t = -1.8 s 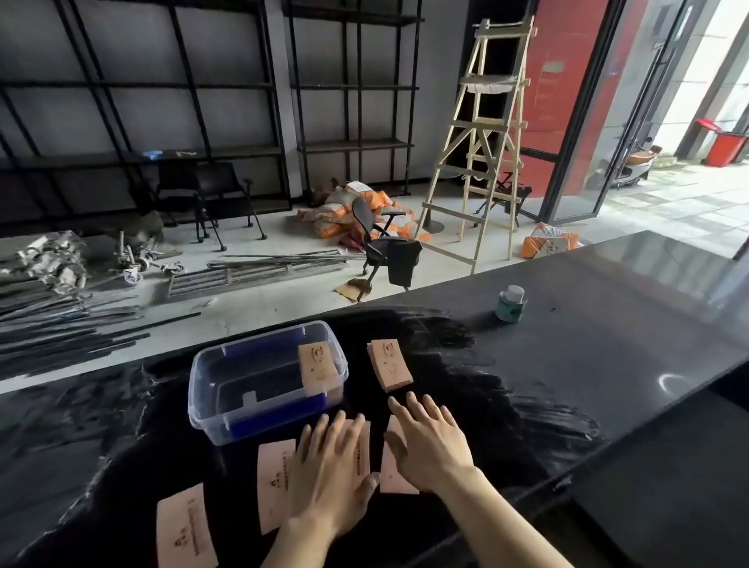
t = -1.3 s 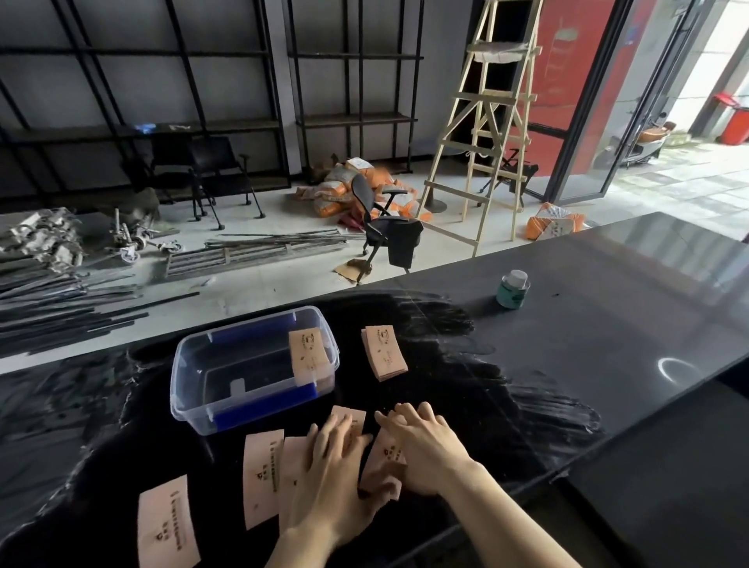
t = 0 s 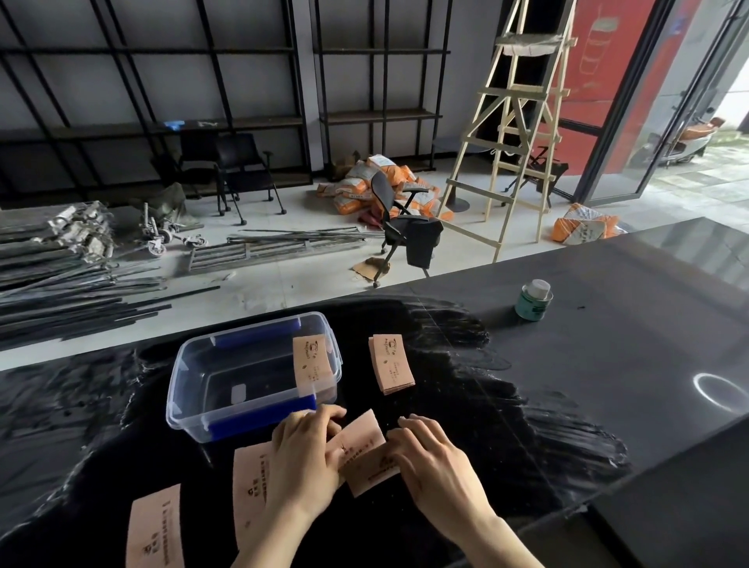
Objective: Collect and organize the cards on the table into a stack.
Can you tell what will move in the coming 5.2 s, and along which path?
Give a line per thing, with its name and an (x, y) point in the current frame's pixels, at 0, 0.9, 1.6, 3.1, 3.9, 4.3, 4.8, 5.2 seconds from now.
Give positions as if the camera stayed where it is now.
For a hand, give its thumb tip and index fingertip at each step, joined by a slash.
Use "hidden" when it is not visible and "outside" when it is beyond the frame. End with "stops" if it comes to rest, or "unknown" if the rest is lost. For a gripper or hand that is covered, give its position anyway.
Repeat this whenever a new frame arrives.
pink printed card: (374, 468) (374, 462) (375, 461) (335, 467) (312, 477) (278, 483) (269, 483) (218, 497)
pink printed card: (355, 440) (349, 472) hidden hidden hidden hidden hidden hidden
pink printed card: (286, 494) (286, 494) (351, 453) hidden hidden hidden hidden hidden
pink printed card: (252, 491) (252, 491) (252, 491) (292, 455) (240, 476) hidden hidden hidden
left hand: (344, 446)/(344, 409) (346, 446)/(363, 419) (355, 476)/(352, 420) (290, 467)/(293, 435) (253, 492)/(226, 453) (245, 483)/(274, 446) (197, 479)/(189, 453) (178, 515)/(138, 498)
right hand: (394, 454)/(391, 439) (397, 456)/(392, 431) (399, 452)/(394, 429) (369, 463)/(355, 440) (345, 472)/(332, 446) (314, 483)/(303, 432) (310, 475)/(297, 450) (260, 483)/(253, 478)

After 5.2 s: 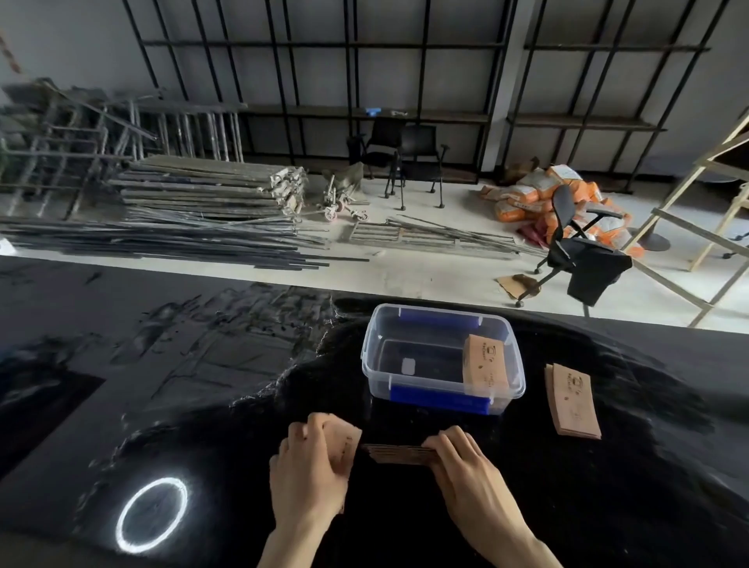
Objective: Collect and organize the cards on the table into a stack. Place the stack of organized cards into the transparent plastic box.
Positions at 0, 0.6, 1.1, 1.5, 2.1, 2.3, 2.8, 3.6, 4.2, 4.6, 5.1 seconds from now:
stack of pink cards: (573, 401) (573, 401) (573, 401) (573, 401) (574, 390) (576, 392) (611, 402) (425, 448) stops
left hand: (356, 449)/(332, 420) (418, 430)/(426, 412) (505, 458)/(496, 438) (578, 433)/(552, 424) (575, 384)/(532, 378) (581, 393)/(547, 393) (608, 418)/(592, 380) (415, 461)/(441, 423) (386, 409)/(403, 400) (387, 410)/(409, 409) (394, 418)/(409, 408)
right hand: (428, 460)/(423, 452) (427, 458)/(425, 410) (510, 450)/(535, 405) (587, 447)/(601, 434) (595, 399)/(602, 393) (595, 396)/(590, 394) (615, 424)/(639, 395) (441, 432)/(431, 435) (463, 423)/(442, 439) (458, 420)/(440, 438) (471, 418)/(446, 423)

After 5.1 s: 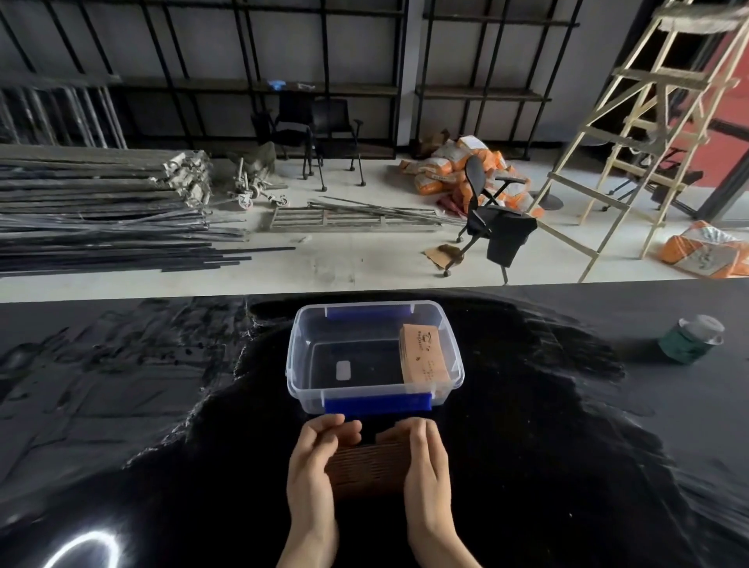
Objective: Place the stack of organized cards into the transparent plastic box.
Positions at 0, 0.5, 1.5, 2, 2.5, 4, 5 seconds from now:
stack of pink cards: (367, 467) (387, 494) (390, 470) (380, 435) (418, 438) (418, 363) (434, 351)
left hand: (333, 440)/(347, 424) (387, 461)/(384, 428) (357, 418)/(374, 425) (349, 410)/(384, 418) (400, 439)/(382, 425) (384, 379)/(357, 369) (399, 391)/(380, 368)
right hand: (415, 422)/(389, 434) (407, 425)/(391, 452) (381, 468)/(382, 426) unknown

